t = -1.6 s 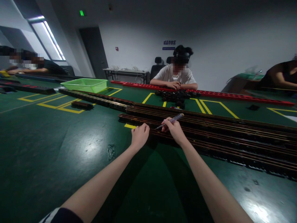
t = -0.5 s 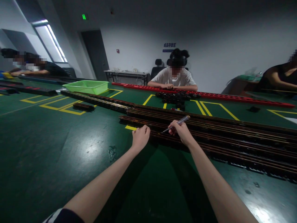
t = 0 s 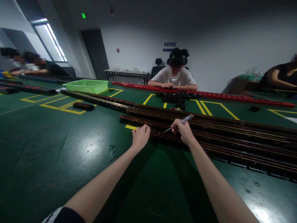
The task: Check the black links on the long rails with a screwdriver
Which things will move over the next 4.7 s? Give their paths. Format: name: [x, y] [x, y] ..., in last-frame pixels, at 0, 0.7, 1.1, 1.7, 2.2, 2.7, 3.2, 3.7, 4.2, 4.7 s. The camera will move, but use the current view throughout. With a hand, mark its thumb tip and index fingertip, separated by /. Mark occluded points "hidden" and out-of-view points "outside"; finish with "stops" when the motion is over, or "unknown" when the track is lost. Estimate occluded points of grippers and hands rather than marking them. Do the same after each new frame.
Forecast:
screwdriver with clear handle: [179, 123] [183, 123] [182, 123] [181, 122] [181, 122] [181, 123] [179, 122] [173, 124] [176, 124] [178, 124]
left hand: [148, 127]/[150, 132] [148, 127]/[150, 132] [148, 127]/[150, 132] [147, 127]/[150, 132] [154, 130]/[156, 130] [156, 135]/[159, 132] [154, 135]/[158, 131] [148, 135]/[155, 129] [148, 134]/[156, 130] [155, 137]/[158, 130]
right hand: [173, 123]/[173, 127] [178, 122]/[176, 127] [176, 122]/[176, 127] [175, 122]/[175, 126] [176, 122]/[175, 126] [176, 122]/[175, 126] [173, 122]/[173, 126] [165, 124]/[166, 127] [170, 124]/[169, 127] [173, 123]/[172, 127]

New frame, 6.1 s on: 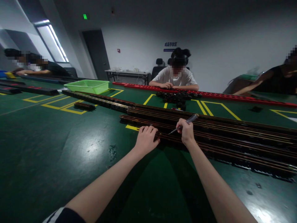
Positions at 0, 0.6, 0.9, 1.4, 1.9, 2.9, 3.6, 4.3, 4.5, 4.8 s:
screwdriver with clear handle: [184, 125] [179, 123] stops
long rail with black links and copper rods: [208, 149] [202, 148] [200, 148] [199, 148] [198, 147] [198, 147] stops
left hand: [159, 137]/[158, 132] [155, 135]/[154, 131] [152, 134]/[155, 130] [151, 134]/[156, 130] [151, 134]/[156, 130] [154, 135]/[157, 130] [163, 139]/[158, 131] [161, 139]/[156, 131] stops
right hand: [179, 123]/[178, 128] [173, 123]/[173, 128] stops

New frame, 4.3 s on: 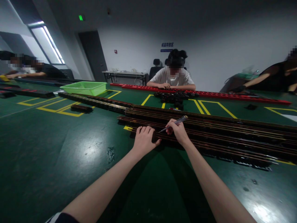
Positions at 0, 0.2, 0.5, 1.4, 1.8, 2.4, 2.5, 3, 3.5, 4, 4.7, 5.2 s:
long rail with black links and copper rods: [194, 146] [194, 145] [193, 145] [189, 144] [189, 144] [188, 144] [189, 144] [186, 143] stops
right hand: [168, 124]/[168, 128] [168, 123]/[168, 127] [170, 123]/[169, 127] [173, 123]/[173, 127] stops

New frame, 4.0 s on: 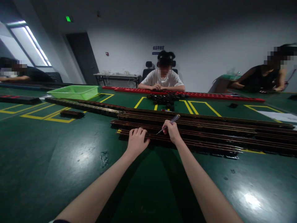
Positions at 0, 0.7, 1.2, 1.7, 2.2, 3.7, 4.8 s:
screwdriver with clear handle: [168, 125] [169, 125] [169, 126] [171, 128] [175, 129] [181, 128] [176, 128]
long rail with black links and copper rods: [176, 142] [177, 142] [177, 143] [176, 142] [176, 142] [175, 143] [170, 142]
right hand: [165, 124]/[164, 128] [165, 124]/[164, 128] [165, 124]/[164, 129] [166, 127]/[165, 130] [169, 128]/[168, 131] [176, 127]/[175, 130] [171, 129]/[171, 131]

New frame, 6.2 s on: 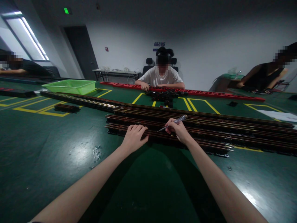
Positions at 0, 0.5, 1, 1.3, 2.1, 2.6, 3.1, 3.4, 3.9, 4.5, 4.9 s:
long rail with black links and copper rods: [166, 138] [166, 138] [166, 138] [166, 138] [166, 138] [165, 138] [164, 138] [163, 138] [159, 138] [156, 137] [155, 137]
left hand: [148, 135]/[147, 130] [147, 135]/[147, 130] [147, 135]/[147, 130] [147, 135]/[147, 130] [148, 135]/[147, 129] [147, 135]/[147, 130] [147, 135]/[147, 130] [146, 134]/[147, 129] [142, 133]/[147, 129] [139, 134]/[147, 129] [139, 134]/[147, 129]

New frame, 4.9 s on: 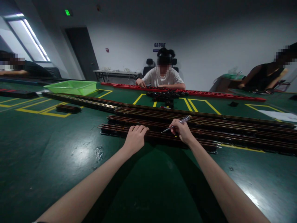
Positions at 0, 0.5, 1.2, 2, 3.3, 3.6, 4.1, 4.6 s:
long rail with black links and copper rods: [157, 138] [156, 137] [155, 137] [154, 137] [153, 136] [151, 136] [148, 136] [148, 135]
left hand: [141, 134]/[148, 130] [140, 134]/[149, 130] [140, 134]/[149, 130] [149, 136]/[149, 130] [147, 135]/[150, 130] [146, 135]/[150, 130] stops

